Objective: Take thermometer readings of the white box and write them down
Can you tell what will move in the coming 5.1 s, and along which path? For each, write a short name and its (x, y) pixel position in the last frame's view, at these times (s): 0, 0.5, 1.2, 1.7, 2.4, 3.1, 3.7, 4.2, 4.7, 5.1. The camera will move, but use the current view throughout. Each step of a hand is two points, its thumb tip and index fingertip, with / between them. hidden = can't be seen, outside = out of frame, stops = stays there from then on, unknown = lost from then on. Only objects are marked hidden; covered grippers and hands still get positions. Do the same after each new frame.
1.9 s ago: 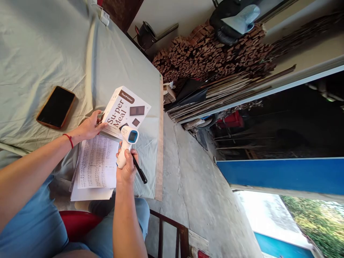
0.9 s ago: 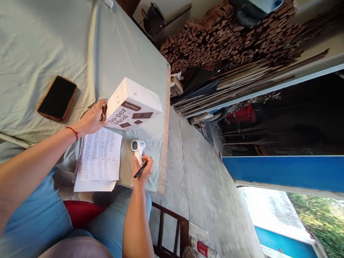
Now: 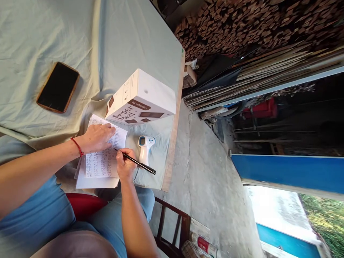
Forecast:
white Super Meal box: (141, 99) (141, 99) (141, 99) (141, 99) (141, 99) (141, 99) (141, 99) (142, 100) (138, 92) (138, 92)
white infrared thermometer: (145, 148) (145, 148) (145, 148) (145, 148) (145, 148) (145, 148) (145, 148) (146, 148) (151, 140) (140, 131)
black pen: (137, 162) (136, 162) (136, 162) (138, 162) (137, 162) (139, 163) (139, 162) (151, 169) (162, 176) (150, 160)
left hand: (109, 143)/(109, 136) (109, 143)/(110, 136) (109, 143)/(110, 136) (109, 143)/(110, 136) (109, 143)/(110, 136) (109, 143)/(110, 136) (109, 143)/(110, 136) (110, 122)/(112, 99) (114, 109)/(112, 100) (114, 110)/(111, 98)
right hand: (119, 151)/(119, 153) (118, 152)/(118, 154) (119, 151)/(119, 153) (122, 151)/(120, 153) (121, 151)/(119, 153) (124, 152)/(122, 154) (123, 152)/(121, 154) (142, 155)/(149, 156) (154, 150)/(149, 151) (139, 138)/(140, 141)

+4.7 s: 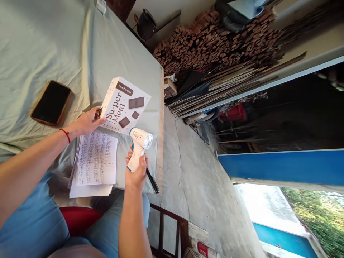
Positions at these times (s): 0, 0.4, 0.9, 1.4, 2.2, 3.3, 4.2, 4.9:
white infrared thermometer: (138, 146) (128, 139) (126, 139) (126, 139) (134, 154) stops
black pen: (151, 179) (139, 165) (136, 165) (135, 165) (136, 174) (127, 171) stops
left hand: (105, 120)/(103, 112) (105, 121)/(102, 110) (106, 121)/(102, 111) (105, 123)/(104, 111) (98, 129)/(96, 122) (103, 155)/(103, 149) stops
right hand: (142, 156)/(139, 157) (128, 145)/(130, 148) (125, 145)/(129, 149) (125, 146)/(129, 149) (136, 161)/(138, 159) (110, 161)/(109, 162) (112, 161)/(110, 162) (113, 161)/(111, 162)

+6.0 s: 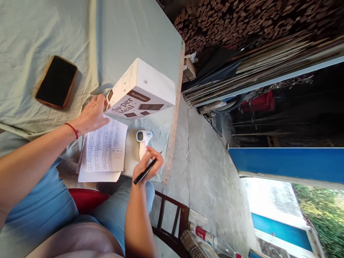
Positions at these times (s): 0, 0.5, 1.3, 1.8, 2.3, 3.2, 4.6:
white Super Meal box: (140, 91) (140, 90) (139, 83) (139, 85) (142, 96) stops
white infrared thermometer: (144, 141) (148, 140) (137, 125) (135, 125) (145, 142) (146, 145) (146, 145)
black pen: (146, 169) (155, 166) (147, 152) (141, 152) (145, 160) (135, 163) (135, 165)
left hand: (106, 121)/(107, 108) (113, 113)/(113, 88) (117, 103)/(112, 91) (115, 105)/(112, 90) (111, 112)/(109, 106) (108, 143)/(110, 138) (109, 143)/(111, 138)
right hand: (148, 153)/(148, 153) (146, 147)/(151, 150) (137, 131)/(140, 136) (132, 131)/(138, 137) (143, 148)/(149, 151) (120, 151)/(117, 152) (121, 151)/(119, 153)

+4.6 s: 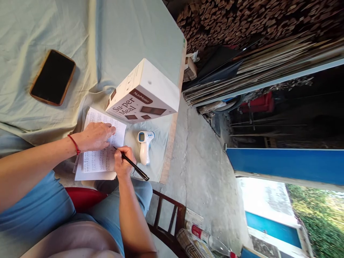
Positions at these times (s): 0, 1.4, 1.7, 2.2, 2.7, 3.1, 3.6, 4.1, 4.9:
white Super Meal box: (144, 93) (141, 96) (141, 92) (136, 88) (136, 87) (140, 85) (142, 89) stops
white infrared thermometer: (145, 145) (144, 142) (144, 139) (138, 125) (137, 124) (141, 135) (143, 143) stops
black pen: (133, 165) (147, 161) (156, 169) (151, 158) (151, 157) (145, 163) (139, 171) (135, 163) (135, 163)
left hand: (106, 142)/(109, 137) (110, 114)/(114, 91) (114, 106)/(112, 88) (114, 100)/(110, 90) (114, 102)/(112, 90) (111, 106)/(112, 89) (110, 137)/(108, 131) (107, 143)/(109, 134) (107, 144)/(109, 133)
right hand: (119, 151)/(117, 153) (140, 149)/(148, 151) (146, 148)/(148, 151) (138, 132)/(140, 137) (136, 131)/(140, 137) (138, 144)/(145, 148) (127, 153)/(125, 152) (117, 150)/(115, 152) (117, 151)/(115, 152)

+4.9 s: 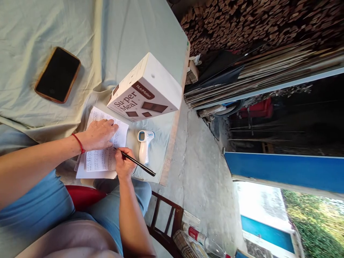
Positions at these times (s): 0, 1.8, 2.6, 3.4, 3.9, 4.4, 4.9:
left hand: (109, 142)/(111, 132) (124, 138)/(126, 135) (111, 138)/(111, 128) stops

